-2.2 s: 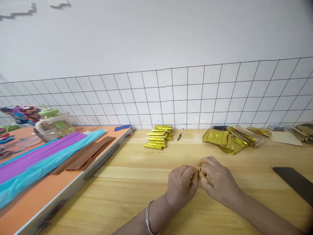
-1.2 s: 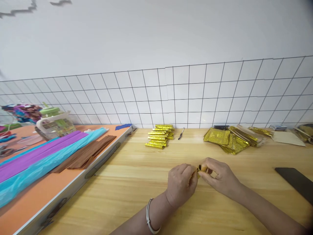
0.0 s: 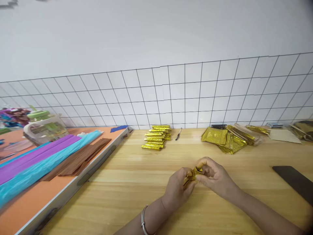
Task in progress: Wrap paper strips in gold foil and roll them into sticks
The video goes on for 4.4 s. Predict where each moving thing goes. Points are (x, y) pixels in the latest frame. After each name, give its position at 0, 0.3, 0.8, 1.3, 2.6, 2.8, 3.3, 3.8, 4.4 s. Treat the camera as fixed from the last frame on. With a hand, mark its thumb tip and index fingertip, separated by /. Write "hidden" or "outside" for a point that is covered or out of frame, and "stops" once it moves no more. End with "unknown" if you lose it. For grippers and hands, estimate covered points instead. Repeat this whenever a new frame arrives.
rolled gold foil stick: (192, 175) (192, 175) (194, 176) (194, 172) (187, 170) stops
left hand: (192, 183)/(191, 180) (192, 183)/(192, 180) (192, 184)/(193, 180) (188, 178)/(190, 176) (176, 175)/(177, 168) (177, 174)/(179, 167) (179, 173)/(180, 169) (177, 172)/(178, 170) (176, 173)/(178, 170)
right hand: (198, 176)/(199, 171) (198, 178)/(195, 171) (198, 177)/(197, 175) (198, 174)/(197, 173) (200, 172)/(200, 171) (200, 172)/(197, 168) (199, 173)/(195, 169) (199, 173)/(195, 169) (198, 175)/(195, 166)

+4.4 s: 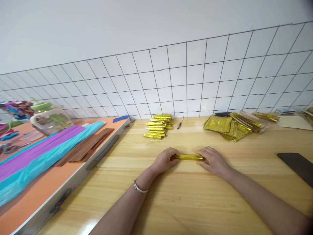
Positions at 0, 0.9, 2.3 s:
left hand: (178, 160)/(179, 157) (180, 163)/(178, 162) (193, 166)/(192, 163)
right hand: (200, 162)/(196, 154) (201, 163)/(200, 160) (202, 157)/(201, 145)

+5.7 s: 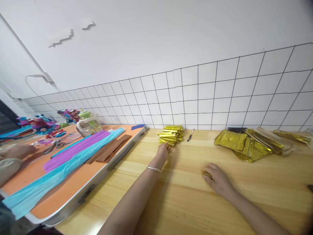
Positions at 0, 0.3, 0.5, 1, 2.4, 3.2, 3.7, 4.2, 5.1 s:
paper-backed gold foil sheet: (231, 140) (231, 140) (231, 140) hidden (233, 130) (200, 156) (198, 155) (197, 153) (194, 156)
right hand: (206, 176)/(202, 174) (206, 177)/(202, 174) (206, 176)/(203, 176) (216, 166)/(213, 165) (237, 145)/(231, 133) (209, 167)/(199, 158) (207, 167)/(199, 158) (205, 152)/(201, 152) (208, 163)/(202, 158)

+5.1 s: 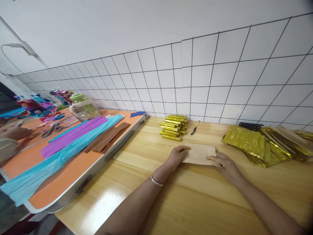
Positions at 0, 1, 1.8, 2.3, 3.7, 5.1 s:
paper-backed gold foil sheet: (199, 155) (202, 159) (204, 155) (203, 155) (203, 163) (203, 161)
left hand: (188, 152)/(190, 149) (191, 159)/(188, 161) (191, 155)/(185, 155) (189, 152)/(185, 145) (190, 157)/(189, 151) (201, 185)/(206, 167)
right hand: (213, 164)/(207, 158) (213, 161)/(216, 166) (216, 157)/(216, 156) (218, 155)/(217, 146) (217, 159)/(220, 163) (206, 171)/(207, 156)

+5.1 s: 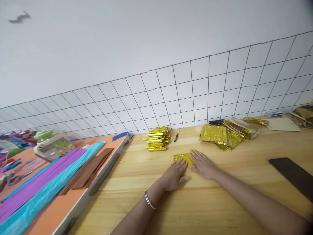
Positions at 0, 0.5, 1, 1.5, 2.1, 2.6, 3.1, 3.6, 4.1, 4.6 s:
left hand: (188, 179)/(189, 164) (189, 164)/(190, 155) (188, 165)/(189, 155) (188, 165)/(189, 155) (184, 164)/(186, 154) (187, 168)/(185, 154) (186, 163)/(191, 161) (184, 164)/(189, 162) (182, 161)/(184, 165) (182, 162)/(182, 160)
right hand: (191, 167)/(189, 154) (191, 167)/(190, 154) (191, 168)/(191, 154) (191, 169)/(189, 155) (195, 163)/(192, 154) (196, 164)/(191, 157) (199, 161)/(193, 159) (201, 160)/(195, 160) (198, 157)/(199, 159) (198, 159)/(196, 150)

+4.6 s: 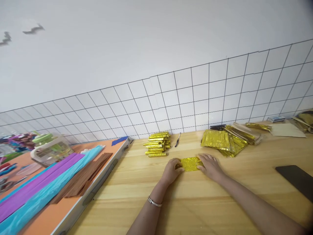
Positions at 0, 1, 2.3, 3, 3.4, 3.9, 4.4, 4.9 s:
left hand: (183, 168)/(182, 167) (181, 167)/(181, 159) (180, 167)/(182, 166) (182, 168)/(185, 164) (185, 171)/(183, 164) (174, 171)/(175, 169) (173, 171)/(175, 169) (175, 173)/(177, 176)
right hand: (200, 166)/(197, 156) (199, 165)/(196, 160) (199, 165)/(195, 159) (192, 168)/(196, 160) (195, 168)/(198, 160) (202, 167)/(200, 158) (203, 166)/(201, 164) (207, 169)/(201, 171)

